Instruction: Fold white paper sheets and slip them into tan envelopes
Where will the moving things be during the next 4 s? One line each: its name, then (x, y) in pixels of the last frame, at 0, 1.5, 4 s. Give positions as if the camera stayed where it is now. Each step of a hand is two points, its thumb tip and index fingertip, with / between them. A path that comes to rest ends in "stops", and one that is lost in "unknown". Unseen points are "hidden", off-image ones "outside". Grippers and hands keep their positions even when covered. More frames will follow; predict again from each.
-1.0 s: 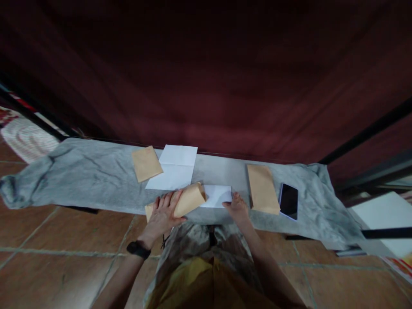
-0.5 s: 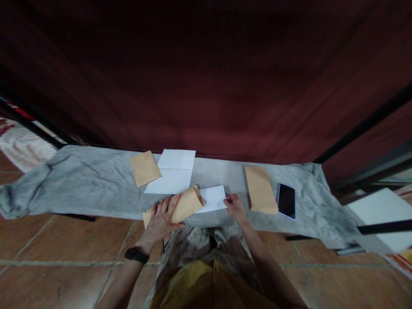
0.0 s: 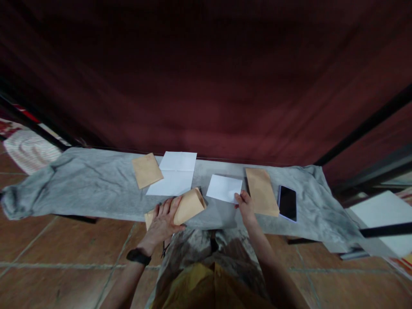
tan envelope: (177, 210) (179, 209) (214, 188)
small folded white paper: (225, 189) (217, 199) hidden
left hand: (181, 224)/(179, 198) (183, 223)/(182, 196) (204, 200)/(205, 187)
right hand: (235, 194)/(235, 196) (227, 201)/(227, 203) (228, 203)/(223, 195)

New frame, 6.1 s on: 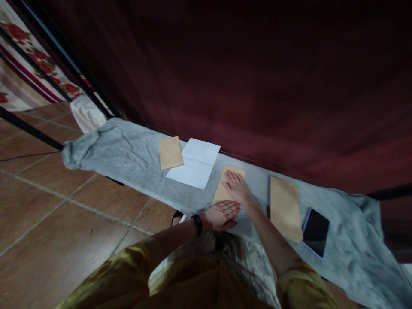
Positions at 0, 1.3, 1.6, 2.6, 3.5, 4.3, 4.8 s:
tan envelope: (229, 189) (231, 189) (232, 187) (234, 186) (247, 193) stops
left hand: (236, 226)/(242, 213) (227, 227)/(227, 230) (219, 220)/(226, 215) (228, 199)/(227, 192) (234, 209)/(230, 217) (234, 217)/(241, 207) (233, 217)/(239, 206)
right hand: (225, 184)/(225, 174) (227, 216)/(224, 203) (227, 219)/(224, 206) (229, 210)/(230, 197) (244, 213)/(234, 211) (243, 185)/(244, 177) (241, 190)/(242, 181)

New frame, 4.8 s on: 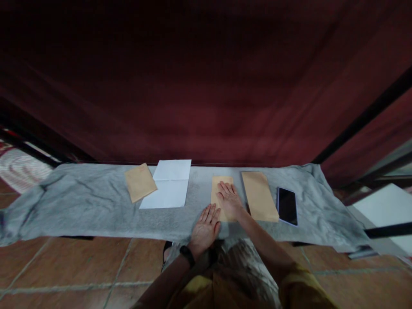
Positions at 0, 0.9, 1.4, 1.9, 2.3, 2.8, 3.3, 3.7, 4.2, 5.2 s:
tan envelope: (224, 198) (224, 199) (224, 198) (224, 190) (247, 190) (258, 194) stops
creased white paper sheet: (169, 183) (169, 183) (169, 183) (169, 183) (169, 183) (169, 183) (169, 183) (169, 183) (191, 196) (211, 193)
left hand: (218, 224)/(220, 210) (216, 222)/(216, 211) (216, 213)/(214, 212) (219, 209)/(217, 209) (244, 206)/(240, 206) (253, 211)/(251, 208) (220, 204)/(219, 194) (180, 206)/(178, 200) (206, 220)/(212, 210) (214, 223)/(213, 209)
right hand: (219, 195)/(218, 186) (221, 228)/(218, 213) (226, 233)/(220, 221) (238, 235)/(230, 231) (235, 233)/(227, 233) (232, 234)/(227, 229) (236, 234)/(227, 232) (236, 234)/(228, 232) (233, 226)/(227, 223) (231, 207)/(228, 201)

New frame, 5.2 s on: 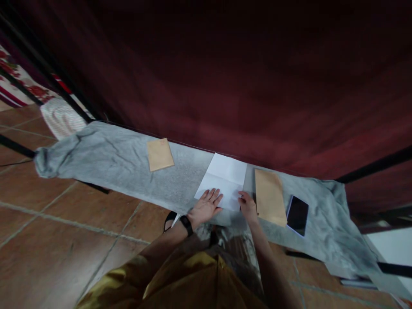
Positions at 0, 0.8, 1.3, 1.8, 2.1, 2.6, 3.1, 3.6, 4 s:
left hand: (221, 209)/(222, 196) (221, 200)/(223, 192) (216, 193)/(217, 181) (210, 192)/(207, 179) (211, 191)/(209, 179) (218, 190)/(219, 179) (209, 189)/(206, 178) (204, 186)/(203, 177) unknown
right hand: (240, 199)/(237, 193) (225, 189)/(223, 183) (223, 192)/(225, 183) (232, 196)/(238, 186) (232, 194)/(238, 185) (228, 192)/(231, 183) (230, 193)/(236, 183) (227, 196)/(231, 186) (226, 195)/(230, 186)

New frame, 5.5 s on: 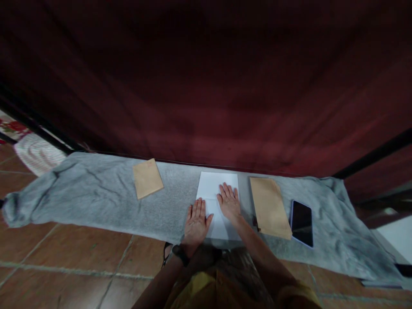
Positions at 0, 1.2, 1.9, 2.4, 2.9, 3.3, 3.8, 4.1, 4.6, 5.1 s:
left hand: (210, 215)/(205, 202) (212, 187)/(213, 178) (216, 187)/(213, 177) (216, 187)/(212, 177) (200, 193)/(196, 183) (223, 220)/(223, 206) (219, 225)/(221, 209) (218, 225)/(217, 209) (209, 223)/(208, 208) (215, 222)/(217, 207)
right hand: (219, 196)/(219, 187) (217, 184)/(216, 177) (231, 186)/(235, 178) (219, 207)/(222, 196) (227, 209)/(232, 197) (229, 208)/(231, 197) (222, 219)/(222, 206) (225, 219)/(227, 206) (231, 220)/(234, 205) (220, 220)/(220, 206)

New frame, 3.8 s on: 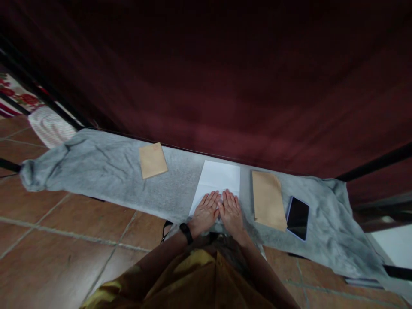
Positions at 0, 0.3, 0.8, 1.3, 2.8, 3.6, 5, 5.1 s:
left hand: (217, 210)/(221, 197) (216, 210)/(217, 196) (208, 207)/(208, 194) (214, 207)/(217, 194) (216, 187)/(213, 176) (214, 186)/(212, 176) (214, 171)/(212, 162) (214, 171)/(212, 163)
right hand: (221, 205)/(222, 194) (224, 206)/(227, 194) (229, 207)/(234, 195) (219, 206)/(220, 194) (226, 204)/(231, 193) (226, 178)/(230, 170) (224, 175)/(226, 168) (221, 174)/(222, 167)

